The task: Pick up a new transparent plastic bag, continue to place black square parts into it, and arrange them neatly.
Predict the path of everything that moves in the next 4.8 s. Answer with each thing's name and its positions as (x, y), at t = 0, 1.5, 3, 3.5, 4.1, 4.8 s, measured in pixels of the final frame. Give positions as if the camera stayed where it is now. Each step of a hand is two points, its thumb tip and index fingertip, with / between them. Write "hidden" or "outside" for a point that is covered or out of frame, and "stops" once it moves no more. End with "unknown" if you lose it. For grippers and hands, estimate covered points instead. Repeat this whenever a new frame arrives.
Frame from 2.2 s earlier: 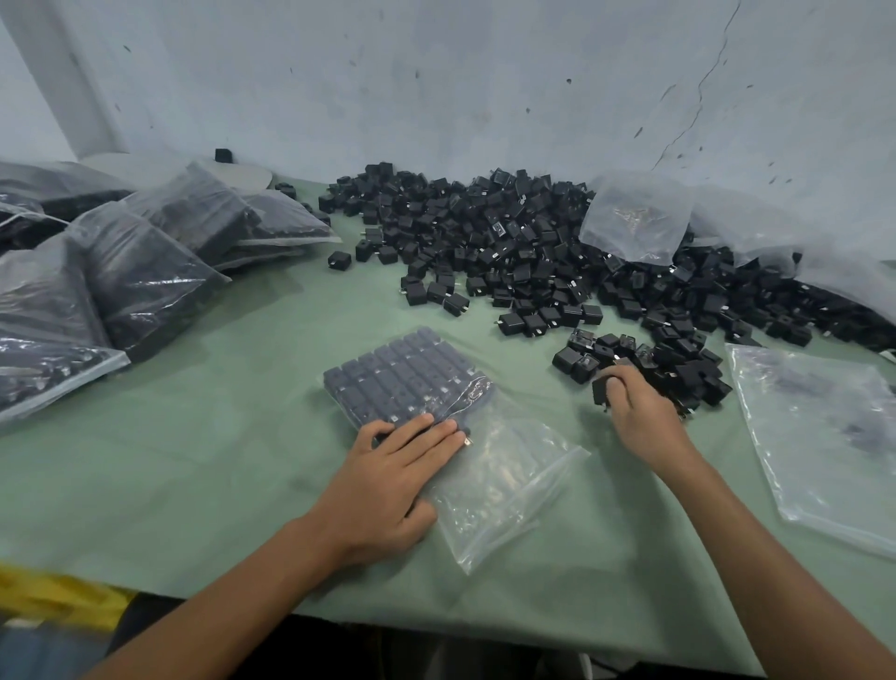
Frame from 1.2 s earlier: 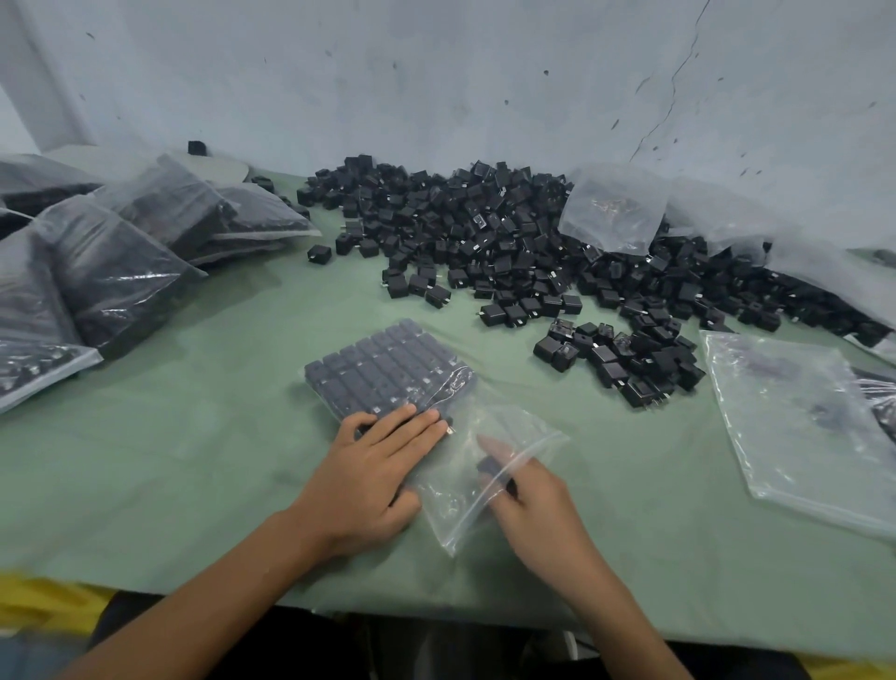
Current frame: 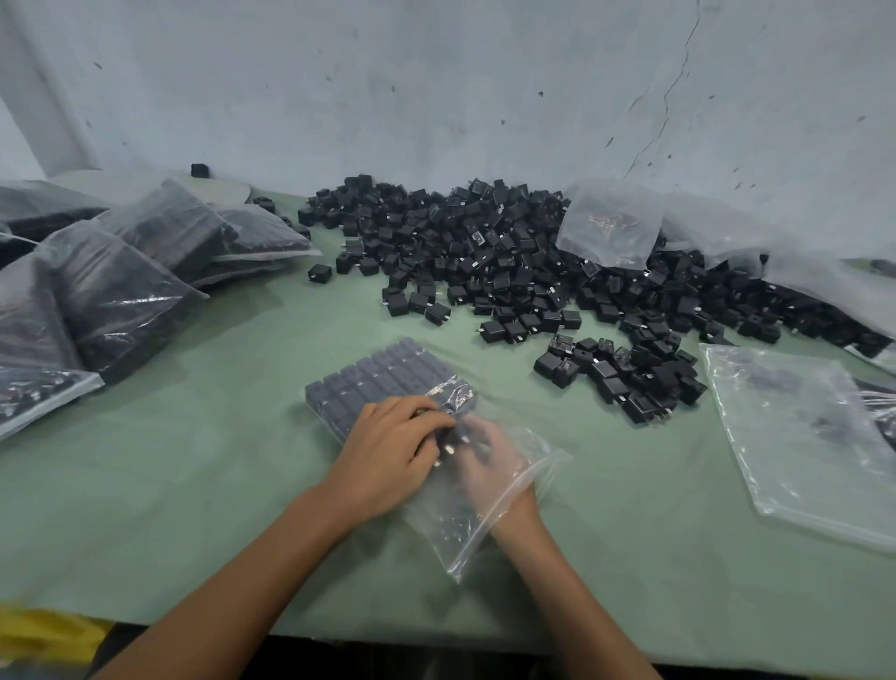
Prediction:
black square charger: hidden (633, 402) (519, 517) (483, 433) (468, 428) (474, 436)
left hand: (432, 434)/(452, 423) (443, 428)/(458, 411) (441, 429)/(458, 414) (441, 430)/(456, 416) (442, 428)/(458, 412) (443, 423)/(472, 397)
right hand: (456, 444)/(455, 420) (612, 407)/(633, 384) (519, 519)/(501, 500) (479, 436)/(485, 418) (484, 435)/(474, 417) (469, 439)/(476, 410)

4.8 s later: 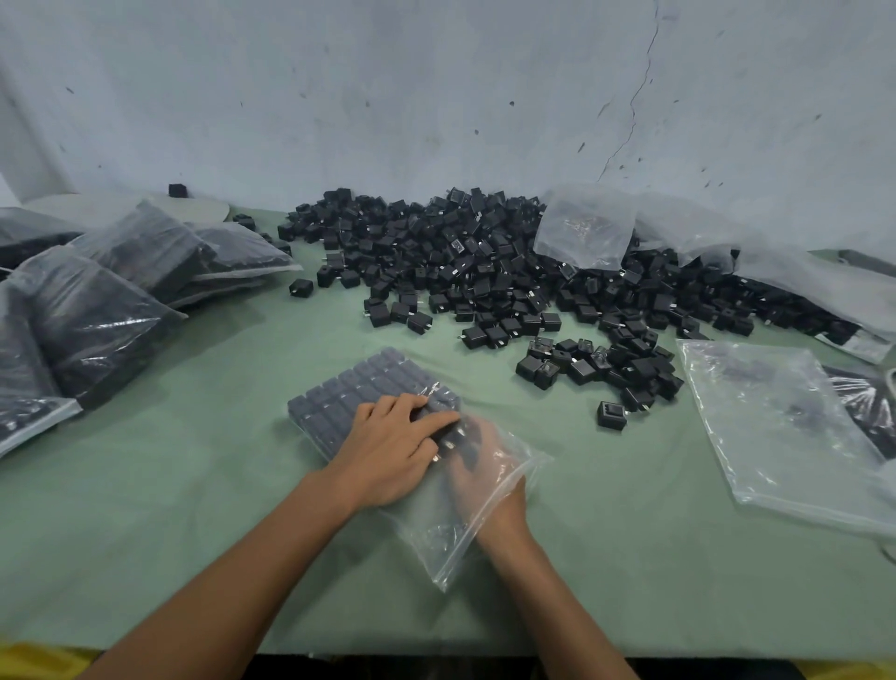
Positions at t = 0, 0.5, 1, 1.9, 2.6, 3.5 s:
black square charger: (610, 415) (610, 415) (606, 415) (479, 499) (485, 434) (471, 426)
right hand: (453, 444)/(459, 415) (521, 515)/(505, 508) (606, 416)/(600, 404) (485, 516)/(473, 493) (473, 432)/(478, 436) (506, 440)/(490, 452)

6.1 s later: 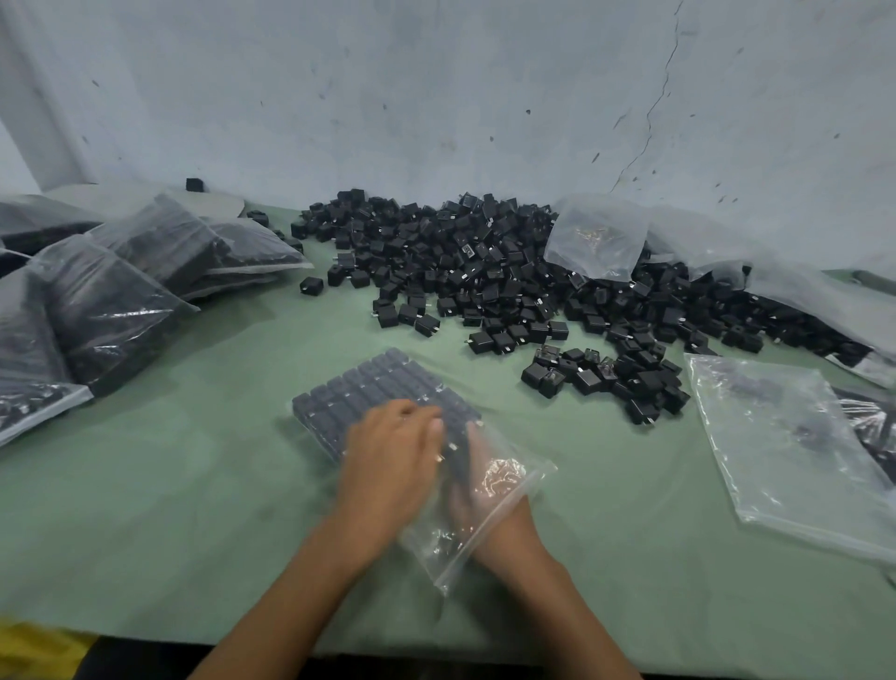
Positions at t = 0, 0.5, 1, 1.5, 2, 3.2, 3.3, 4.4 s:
clear zip bag with rows of black chargers: (417, 456) (424, 439) stops
black square charger: (550, 383) (550, 383) (550, 383) (555, 384) (544, 514) (418, 493) (408, 492) (401, 493)
left hand: (430, 417)/(437, 405) (378, 402)/(373, 381) (367, 407)/(366, 385) (366, 408)/(362, 388) (494, 539)/(480, 477) (456, 550)/(460, 497) (455, 567)/(437, 534) (382, 525)/(394, 494)
right hand: (454, 474)/(468, 421) (451, 458)/(474, 403) (562, 460)/(544, 454) (547, 394)/(554, 377) (541, 519)/(531, 493) (428, 506)/(419, 479) (426, 508)/(419, 481) (408, 495)/(415, 503)

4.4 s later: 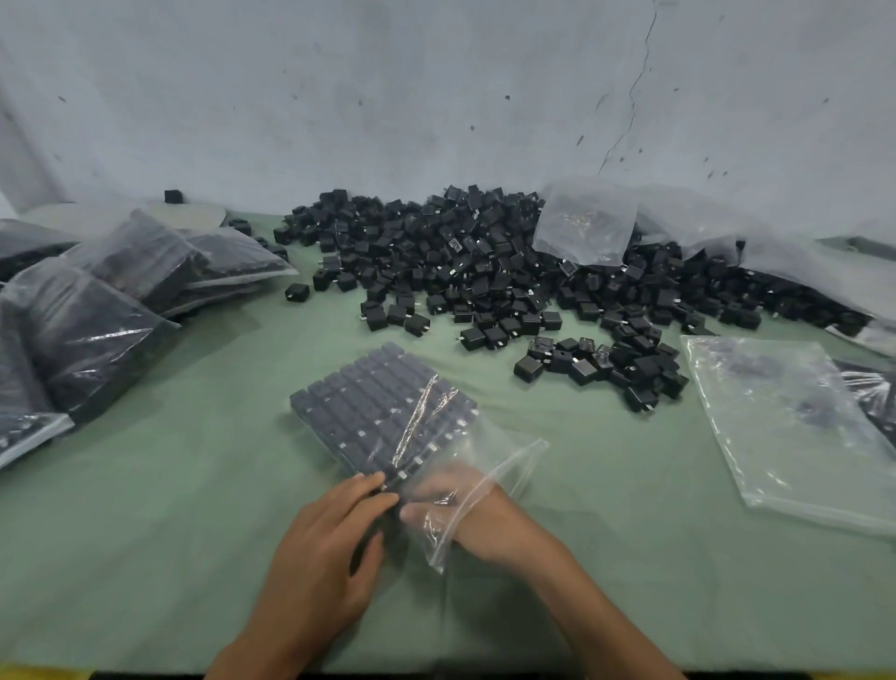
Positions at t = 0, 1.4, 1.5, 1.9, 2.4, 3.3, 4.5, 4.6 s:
black square charger: (640, 398) (640, 398) (640, 398) (637, 397) (620, 446) (434, 490) (422, 492) (423, 491)
left hand: (378, 537)/(390, 503) (378, 553)/(409, 514) (376, 555)/(409, 515) (379, 553)/(410, 513) (427, 556)/(414, 516) (454, 577)/(414, 517) (369, 525)/(361, 481) (379, 528)/(381, 481)
right hand: (403, 504)/(412, 511) (552, 450)/(547, 449) (583, 424)/(577, 417) (625, 412)/(634, 390) (622, 436)/(610, 428) (442, 505)/(426, 470) (421, 508)/(410, 463) (426, 506)/(410, 458)

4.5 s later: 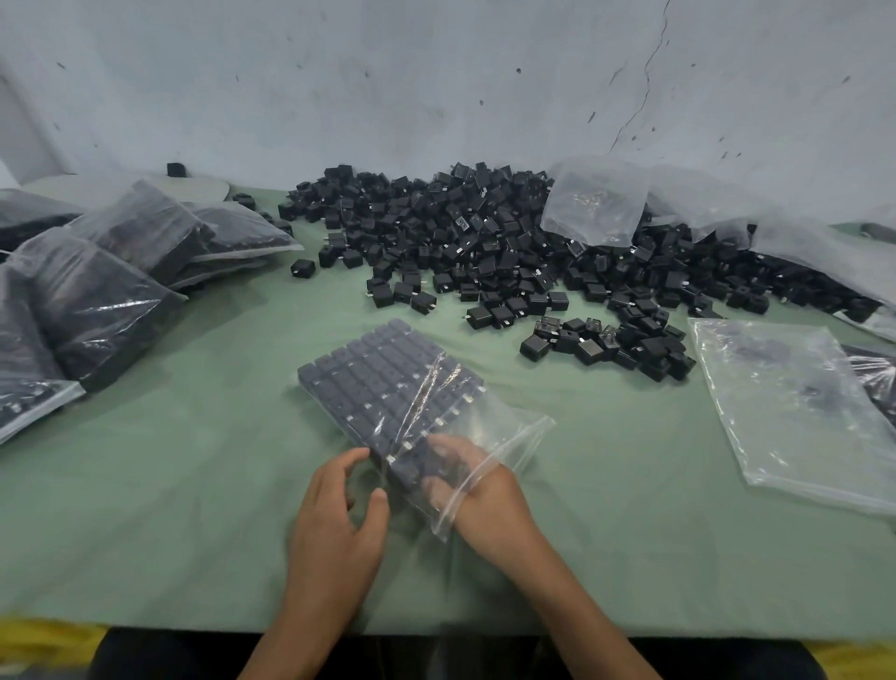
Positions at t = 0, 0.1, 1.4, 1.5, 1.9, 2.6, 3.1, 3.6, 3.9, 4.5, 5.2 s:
black square charger: (589, 352) (589, 352) (589, 352) (589, 352) (589, 352) (584, 352) (578, 357) (600, 367) (608, 411) (467, 449) (458, 449)
left hand: (376, 495)/(368, 453) (387, 498)/(389, 453) (401, 513)/(412, 472) (399, 513)/(411, 470) (397, 528)/(433, 467) stops
right hand: (427, 480)/(417, 435) (432, 478)/(417, 431) (437, 475)/(431, 465) (437, 475)/(429, 465) (431, 467)/(439, 479) (582, 362)/(569, 341) (563, 365)/(574, 340) (599, 366)/(587, 359) (587, 413)/(582, 400) (468, 446)/(460, 428) (439, 454)/(441, 436)

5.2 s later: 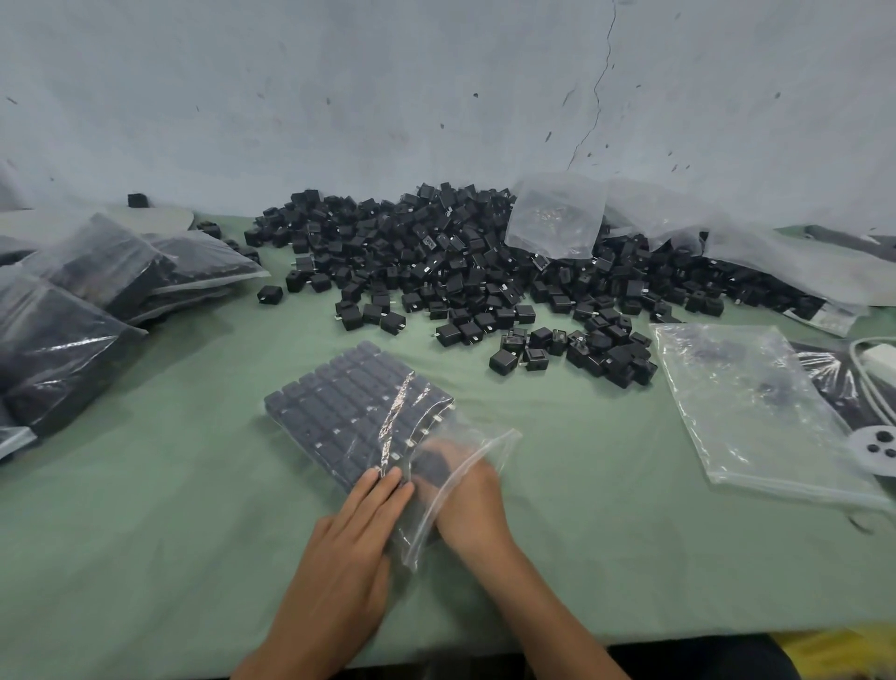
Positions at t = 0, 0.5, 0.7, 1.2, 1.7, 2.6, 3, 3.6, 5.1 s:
bunch of black square chargers: (613, 351) (613, 351) (613, 351) (613, 351) (613, 351) (613, 351) (596, 346) (547, 397) (583, 419)
left hand: (375, 555)/(408, 491) (376, 554)/(404, 489) (373, 555)/(406, 486) (377, 547)/(393, 485) (378, 548)/(396, 484) (381, 544)/(423, 484) (392, 528)/(430, 488) (392, 541)/(425, 486) (385, 539)/(417, 487)
right hand: (410, 475)/(412, 457) (409, 471)/(409, 451) (414, 479)/(409, 451) (418, 490)/(407, 450) (426, 481)/(415, 459) (561, 364)/(566, 355) (564, 314)/(588, 315) (515, 389)/(521, 367) (531, 489)/(530, 446)

